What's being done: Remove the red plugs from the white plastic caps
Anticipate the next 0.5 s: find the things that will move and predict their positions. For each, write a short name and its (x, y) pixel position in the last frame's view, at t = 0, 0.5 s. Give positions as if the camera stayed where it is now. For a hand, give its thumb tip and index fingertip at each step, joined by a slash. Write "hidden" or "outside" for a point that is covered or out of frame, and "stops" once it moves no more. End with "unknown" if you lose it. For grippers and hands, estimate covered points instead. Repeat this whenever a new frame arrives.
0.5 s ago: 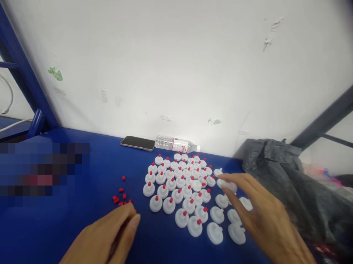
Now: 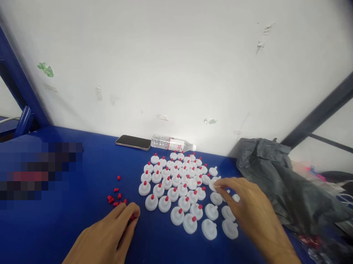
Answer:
left hand: (127, 218)/(135, 227) (121, 211)/(132, 214)
right hand: (221, 186)/(214, 188) (215, 189)/(208, 184)

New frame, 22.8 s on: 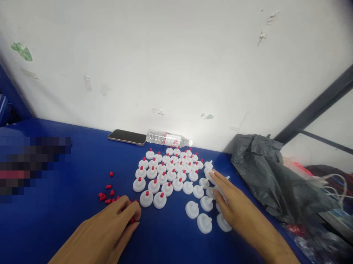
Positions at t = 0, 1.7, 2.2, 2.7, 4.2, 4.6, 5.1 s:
white plastic cap: (160, 200) (155, 234) (195, 194) hidden hidden hidden hidden
white plastic cap: (192, 210) (192, 210) (192, 210) (176, 214) (174, 208) stops
white plastic cap: (167, 189) (167, 189) (167, 189) (167, 189) (144, 238) (195, 189) (185, 197)
right hand: (215, 188)/(207, 172) (146, 243)/(148, 236) (188, 209)/(177, 216) (177, 208)/(167, 211) (148, 240)/(145, 250) (198, 195)/(185, 182) (192, 199)/(180, 193)

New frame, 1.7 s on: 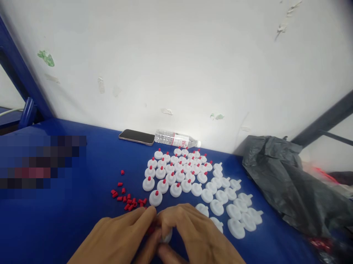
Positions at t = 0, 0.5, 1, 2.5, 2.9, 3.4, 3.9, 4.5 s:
white plastic cap: (166, 234) (205, 196) hidden hidden hidden hidden hidden hidden
white plastic cap: (202, 210) (202, 210) (186, 215) (185, 209) stops
white plastic cap: (176, 190) (176, 190) (176, 190) (156, 237) (205, 191) (194, 198) (192, 198) (190, 198)
right hand: (158, 242)/(160, 236) (199, 211)/(187, 218) (186, 209)/(177, 212) (160, 239)/(157, 249) (209, 198)/(196, 183) (202, 201)/(189, 194) (199, 203)/(189, 192) (187, 205)/(180, 185)

